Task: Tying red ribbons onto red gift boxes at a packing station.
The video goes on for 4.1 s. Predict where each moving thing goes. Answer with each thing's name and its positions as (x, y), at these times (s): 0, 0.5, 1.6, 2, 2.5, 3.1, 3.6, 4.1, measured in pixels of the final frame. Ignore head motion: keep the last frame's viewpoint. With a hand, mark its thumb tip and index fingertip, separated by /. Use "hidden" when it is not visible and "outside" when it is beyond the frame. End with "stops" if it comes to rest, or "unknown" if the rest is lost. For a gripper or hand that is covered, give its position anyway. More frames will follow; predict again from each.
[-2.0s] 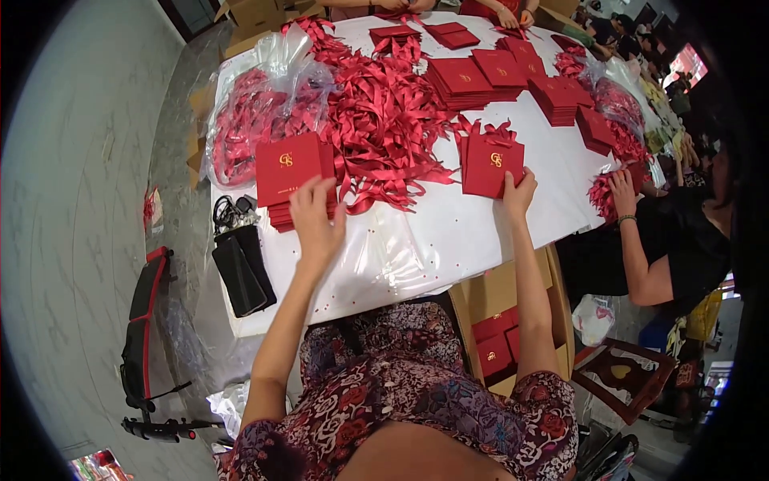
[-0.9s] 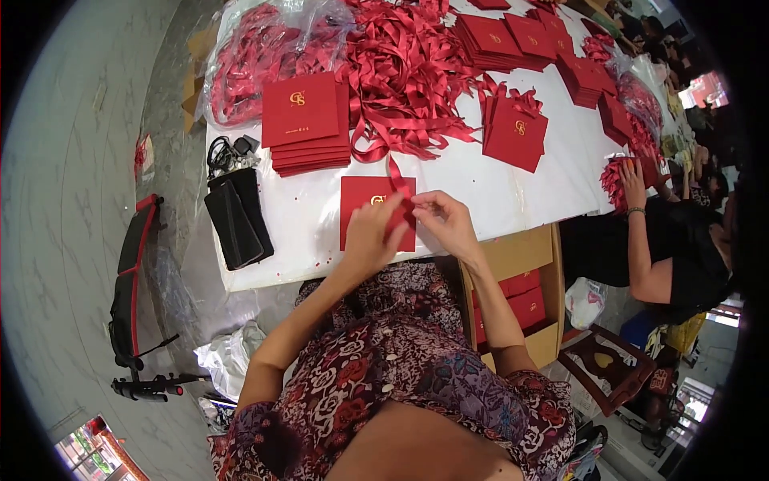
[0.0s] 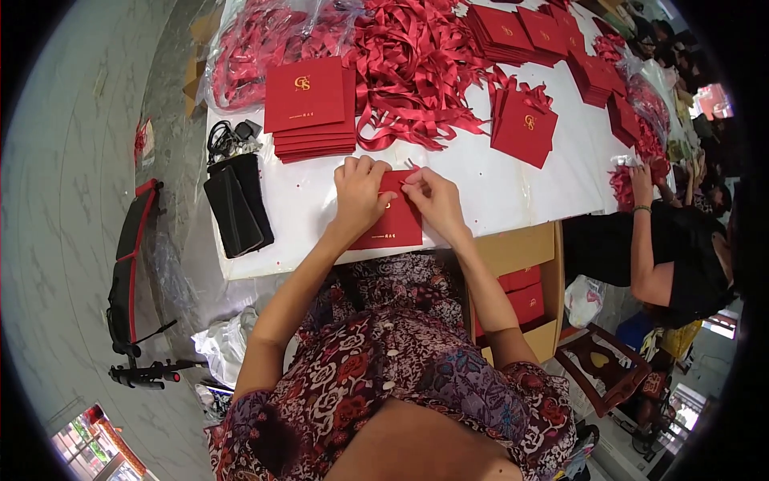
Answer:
red gift bag with gold logo: (384, 210) (383, 216) (378, 222) (373, 221) (374, 219) (377, 219) (381, 222) (398, 218)
red satin ribbon: (408, 180) (399, 179) (420, 217) (412, 204) (395, 184) (409, 186) (429, 203) (429, 188)
left hand: (392, 193)/(388, 168) (389, 189)/(393, 176) (400, 206)/(400, 198) (384, 191)/(374, 182) (398, 187)/(402, 192) (352, 206)/(344, 180) (362, 195)/(363, 184) (367, 194)/(367, 187)
right hand: (406, 186)/(408, 183) (401, 186)/(405, 185) (393, 167)/(398, 170) (420, 167)/(434, 167) (403, 196)/(406, 189) (379, 193)/(375, 186) (375, 199)/(379, 194) (378, 196)/(384, 193)

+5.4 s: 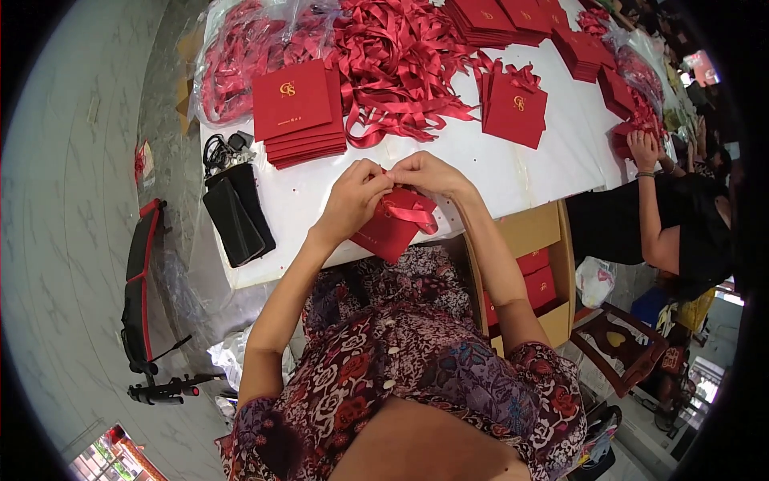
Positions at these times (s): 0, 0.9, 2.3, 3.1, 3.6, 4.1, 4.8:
red gift bag with gold logo: (390, 222) (385, 231) (377, 192) (378, 205) (377, 206) (377, 206) (380, 214)
red satin ribbon: (412, 216) (401, 213) (410, 179) (382, 152) stops
red satin ribbon: hidden hidden hidden (421, 133) (413, 139) (438, 170) (458, 205)
left hand: (388, 191)/(389, 184) (385, 166)/(376, 161) (377, 210)/(368, 193) (395, 242)/(398, 200) (407, 159)/(412, 144) (402, 177)/(408, 160) (389, 192)/(385, 178)
right hand: (389, 180)/(387, 186) (400, 174)/(412, 174) (429, 136)/(425, 138) (435, 142)/(440, 142) (419, 154)/(426, 150) (480, 156)/(481, 158) (401, 187)/(403, 181)

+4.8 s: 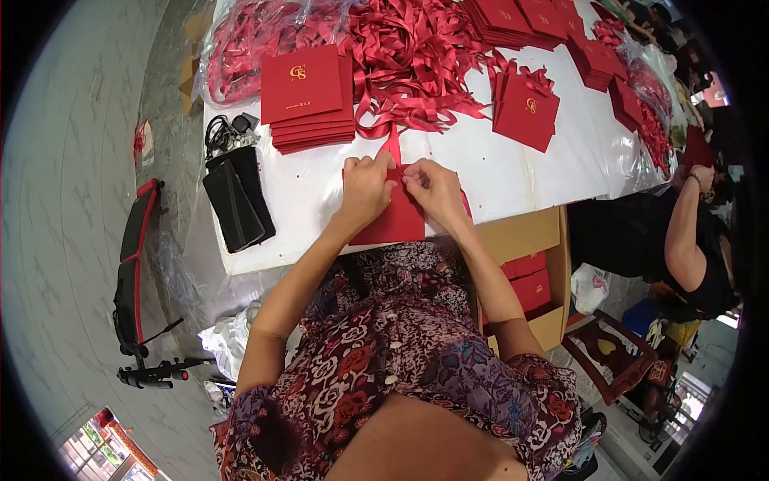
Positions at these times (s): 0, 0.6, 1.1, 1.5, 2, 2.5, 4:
red satin ribbon: (390, 146) (392, 147) (400, 147) (398, 151) (401, 147) (368, 150) (382, 151)
red satin ribbon: (464, 202) (402, 175) (418, 225) (421, 219) (423, 217) (397, 188) (398, 186)
left hand: (395, 184)/(392, 170) (392, 186)/(395, 175) (402, 188)/(402, 180) (383, 178)/(373, 172) (400, 180)/(396, 173) (356, 179)/(347, 164) (378, 183)/(373, 176)
right hand: (408, 180)/(410, 174) (401, 179)/(408, 174) (401, 169)/(404, 180) (458, 165)/(463, 170) (445, 190)/(452, 188) (380, 185)/(387, 181) (387, 185)/(390, 180)

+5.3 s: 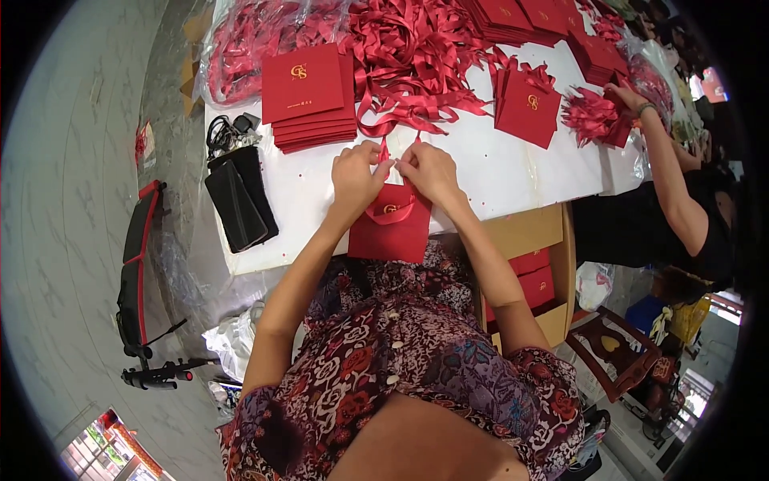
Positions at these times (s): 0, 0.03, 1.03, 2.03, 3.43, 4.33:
red gift bag with gold logo: (389, 222) (388, 221) (416, 201) (530, 114) stops
red gift bag with gold logo: (302, 83) (302, 83) (302, 83) (302, 83) (376, 191) (389, 203)
red satin ribbon: (384, 153) (383, 151) (424, 143) hidden hidden hidden
red satin ribbon: (392, 216) (391, 215) (429, 179) (541, 89) stops
red satin ribbon: hidden hidden hidden hidden (419, 150) (414, 165)
left hand: (386, 159)/(378, 153) (386, 159)/(378, 153) (398, 205)/(392, 173) (422, 191)/(420, 165) (389, 224)/(400, 206) (395, 194)/(385, 166)
right hand: (399, 165)/(410, 164) (399, 164)/(410, 162) (434, 115)/(431, 118) (540, 132)/(550, 129) (440, 172)/(438, 165) (418, 175)/(415, 169)

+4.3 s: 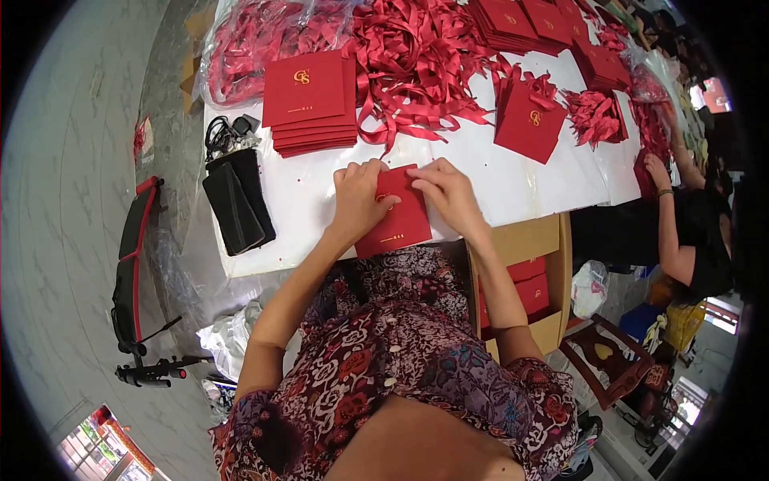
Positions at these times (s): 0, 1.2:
red satin ribbon: (415, 173) (395, 180)
left hand: (395, 200)/(385, 172) (386, 183)/(390, 174)
right hand: (419, 183)/(416, 176) (397, 185)/(414, 184)

